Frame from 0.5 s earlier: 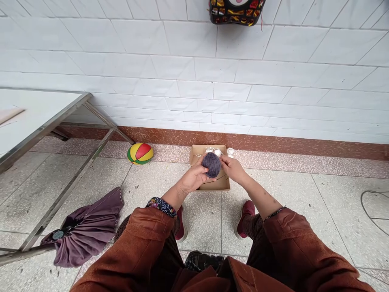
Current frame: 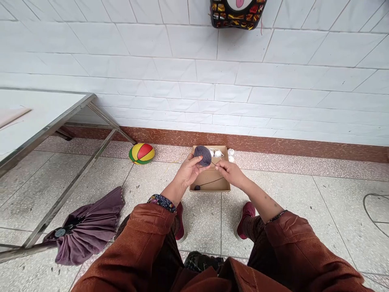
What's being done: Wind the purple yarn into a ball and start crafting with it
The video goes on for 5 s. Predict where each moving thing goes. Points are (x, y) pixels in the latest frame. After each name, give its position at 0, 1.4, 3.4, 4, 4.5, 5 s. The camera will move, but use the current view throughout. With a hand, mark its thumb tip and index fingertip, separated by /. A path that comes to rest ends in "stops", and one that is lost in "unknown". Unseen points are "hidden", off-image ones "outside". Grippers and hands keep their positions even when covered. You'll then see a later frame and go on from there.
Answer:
large purple yarn ball: (202, 157) (204, 162) (202, 164) (210, 163) (208, 162) (211, 167)
left hand: (202, 157)/(200, 153) (210, 165)/(206, 155) (206, 169)/(204, 157) (211, 165)/(213, 154) (206, 158)/(208, 156) (216, 170)/(217, 159)
right hand: (216, 168)/(216, 172) (210, 177)/(212, 181) (210, 172)/(211, 176) (218, 163)/(219, 167) (216, 169)/(217, 172) (216, 166)/(216, 169)

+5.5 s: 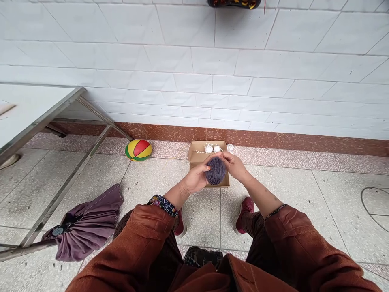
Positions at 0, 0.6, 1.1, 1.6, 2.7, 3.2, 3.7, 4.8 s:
large purple yarn ball: (215, 170) (202, 154) (219, 170) (201, 153) (204, 156) (216, 170) (206, 156) (205, 158)
left hand: (211, 167)/(219, 153) (206, 155)/(202, 149) (218, 176)/(220, 153) (202, 155)/(201, 147) (206, 160)/(205, 149) (216, 179)/(218, 153) (208, 160)/(207, 151) (205, 161)/(208, 152)
right hand: (218, 158)/(218, 163) (211, 170)/(212, 174) (222, 154)/(223, 157) (210, 171)/(211, 175) (211, 170)/(211, 173) (223, 153)/(223, 158) (213, 168)/(213, 172) (214, 166)/(214, 169)

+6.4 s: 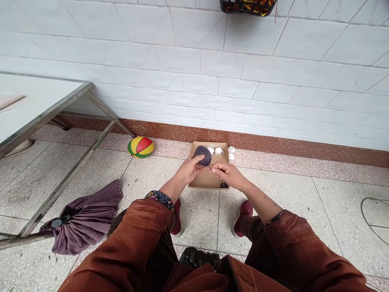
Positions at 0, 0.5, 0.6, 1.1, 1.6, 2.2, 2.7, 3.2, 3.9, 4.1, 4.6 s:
large purple yarn ball: (202, 156) (221, 171) (221, 170) (204, 154) (219, 171) (202, 155) (215, 169) (209, 158) (212, 167) (216, 170) (203, 155)
left hand: (206, 156)/(204, 153) (219, 176)/(223, 157) (218, 174)/(223, 157) (208, 157)/(205, 149) (217, 177)/(221, 157) (205, 156)/(203, 149) (215, 175)/(218, 156) (206, 161)/(211, 150) (214, 173)/(217, 156) (214, 177)/(219, 156) (206, 158)/(205, 150)
right hand: (212, 170)/(212, 174) (223, 156)/(225, 159) (223, 155)/(225, 160) (213, 169)/(214, 172) (222, 156)/(223, 160) (213, 169)/(214, 174) (221, 158)/(221, 162) (218, 163)/(217, 165) (222, 156)/(221, 161) (220, 155)/(222, 160) (211, 170)/(211, 173)

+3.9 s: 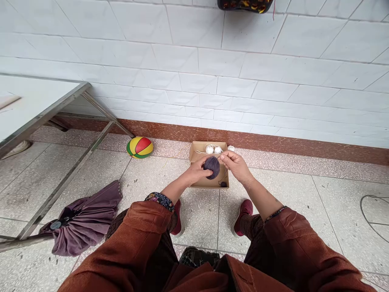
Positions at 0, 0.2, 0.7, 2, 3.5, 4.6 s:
large purple yarn ball: (211, 167) (215, 170) (202, 155) (203, 156) (208, 185) (201, 173)
left hand: (213, 173)/(216, 156) (213, 177)/(218, 156) (205, 157)/(204, 150) (207, 161)/(204, 148) (208, 192)/(214, 170) (204, 180)/(204, 160)
right hand: (221, 156)/(220, 161) (219, 155)/(221, 160) (209, 170)/(210, 173) (211, 169)/(211, 171) (213, 169)/(217, 173) (203, 169)/(203, 172)

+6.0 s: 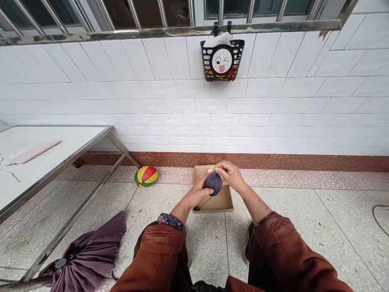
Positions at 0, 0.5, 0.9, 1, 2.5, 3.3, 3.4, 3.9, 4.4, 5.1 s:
large purple yarn ball: (213, 183) (208, 179) (200, 172) (200, 172) (204, 177) (198, 174) (198, 175) (215, 189) (209, 182) (203, 177)
left hand: (214, 190)/(216, 172) (202, 183)/(213, 174) (200, 174)/(199, 167) (200, 173)/(199, 167) (209, 185)/(205, 169) (201, 175)/(198, 169) (203, 176)/(198, 170) (216, 194)/(219, 176) (207, 183)/(210, 170) (205, 176)/(202, 169)
right hand: (215, 168)/(215, 171) (215, 173)/(215, 177) (213, 179)/(212, 182) (212, 182)/(212, 185) (211, 185)/(212, 189) (211, 181)/(212, 185) (209, 183)/(211, 187) (215, 174)/(217, 176) (215, 174)/(214, 177) (215, 175)/(213, 178)

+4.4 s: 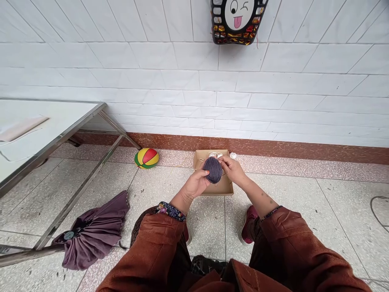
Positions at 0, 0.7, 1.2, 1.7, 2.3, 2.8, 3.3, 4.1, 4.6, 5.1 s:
large purple yarn ball: (212, 170) (204, 164) (221, 179) (210, 168) (206, 166) (215, 172) (206, 165) (204, 165) (222, 183) (203, 165)
left hand: (209, 172)/(213, 157) (207, 164)/(204, 156) (221, 182)/(223, 165) (207, 171)/(215, 161) (211, 171)/(207, 160) (213, 177)/(215, 160) (211, 172)/(207, 158) (210, 166)/(205, 159) (221, 183)/(225, 166) (199, 166)/(204, 158)
right hand: (219, 161)/(217, 164) (219, 163)/(217, 166) (227, 151)/(226, 156) unknown

